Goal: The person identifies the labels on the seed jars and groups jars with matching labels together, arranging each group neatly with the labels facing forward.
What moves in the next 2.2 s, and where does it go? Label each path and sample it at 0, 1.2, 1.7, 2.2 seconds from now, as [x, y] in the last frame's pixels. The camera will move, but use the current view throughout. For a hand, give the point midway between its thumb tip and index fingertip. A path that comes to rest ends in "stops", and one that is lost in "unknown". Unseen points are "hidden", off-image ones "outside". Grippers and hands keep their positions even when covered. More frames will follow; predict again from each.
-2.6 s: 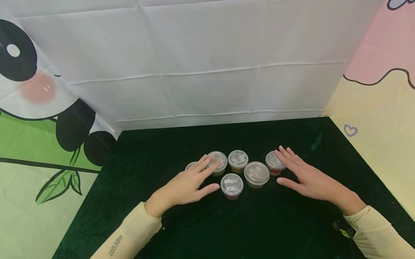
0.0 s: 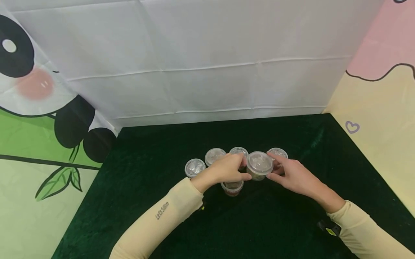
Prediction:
seed jar with yellow label: [259, 165] [232, 148] [221, 131] [209, 124]
left hand: [242, 172] [217, 151] [206, 132] [194, 123]
right hand: [261, 164] [236, 139] [224, 124] [213, 118]

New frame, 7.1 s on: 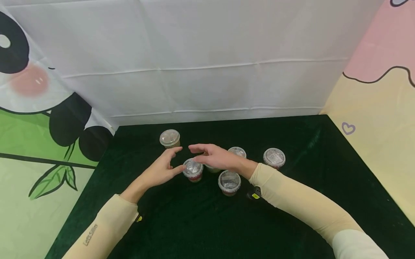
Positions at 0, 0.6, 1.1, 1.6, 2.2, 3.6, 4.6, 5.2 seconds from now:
seed jar with red label: [193, 170] [193, 170] [193, 170] [192, 169] [190, 167] [212, 137] stops
left hand: [178, 156] [179, 168] [181, 167] [181, 169] [180, 166] [198, 136] stops
right hand: [186, 152] [196, 170] [194, 172] [193, 172] [194, 170] [215, 137] stops

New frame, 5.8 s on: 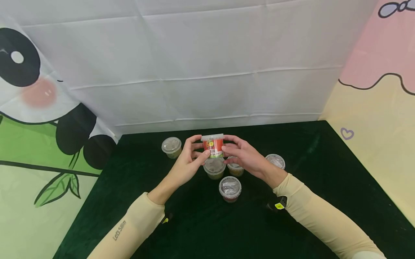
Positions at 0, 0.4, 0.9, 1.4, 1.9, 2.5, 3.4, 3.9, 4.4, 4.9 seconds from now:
seed jar with red label: [213, 146] [213, 145] [212, 146] [209, 147] [205, 148] [195, 150] [174, 161] [166, 170] [163, 172] [164, 173]
left hand: [199, 143] [199, 143] [199, 144] [195, 144] [192, 146] [183, 148] [163, 160] [157, 169] stops
right hand: [217, 142] [218, 141] [217, 141] [214, 143] [211, 141] [201, 143] [177, 158] [169, 167] unknown

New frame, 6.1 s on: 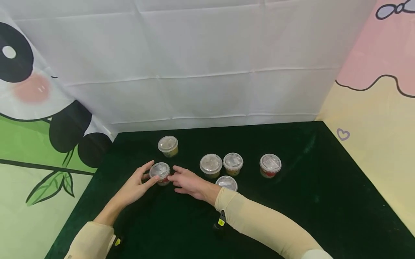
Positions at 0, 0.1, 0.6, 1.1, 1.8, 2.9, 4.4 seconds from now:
seed jar with red label: [227, 185] [227, 185] [227, 185] [227, 185] [227, 185] [226, 187] [224, 165]
left hand: [151, 168] [151, 167] [162, 164] [181, 170] [211, 183] [214, 188] [212, 168]
right hand: [165, 171] [166, 170] [176, 168] [204, 168] [227, 180] [225, 185] [226, 161]

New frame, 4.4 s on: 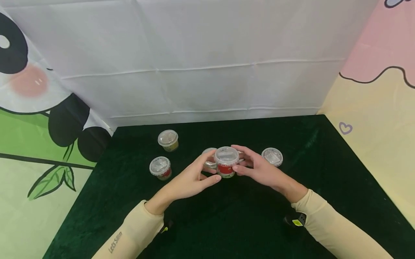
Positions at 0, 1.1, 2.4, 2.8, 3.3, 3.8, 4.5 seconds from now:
seed jar with red label: [226, 162] [222, 149] [219, 152] [218, 153] [217, 153] stops
left hand: [213, 163] [208, 146] [206, 146] [205, 146] [203, 145] stops
right hand: [227, 156] [226, 141] [221, 143] [220, 143] [219, 144] [219, 144] [216, 145]

